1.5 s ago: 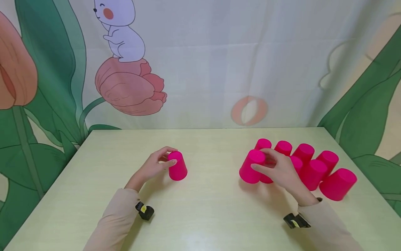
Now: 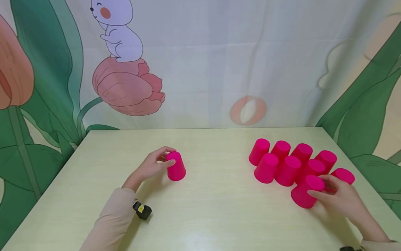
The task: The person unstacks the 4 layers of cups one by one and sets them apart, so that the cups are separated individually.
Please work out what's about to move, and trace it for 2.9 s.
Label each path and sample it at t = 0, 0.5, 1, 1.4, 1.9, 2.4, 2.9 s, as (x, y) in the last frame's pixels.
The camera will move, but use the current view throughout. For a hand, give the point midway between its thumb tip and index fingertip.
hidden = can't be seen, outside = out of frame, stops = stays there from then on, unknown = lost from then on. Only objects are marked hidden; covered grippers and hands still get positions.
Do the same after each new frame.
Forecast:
pink plastic cup: (175, 166) (179, 167) (207, 171) (231, 171) (260, 178) (280, 184) (285, 188)
left hand: (178, 154) (182, 158) (207, 161) (230, 162) (259, 167) (279, 174) (281, 176)

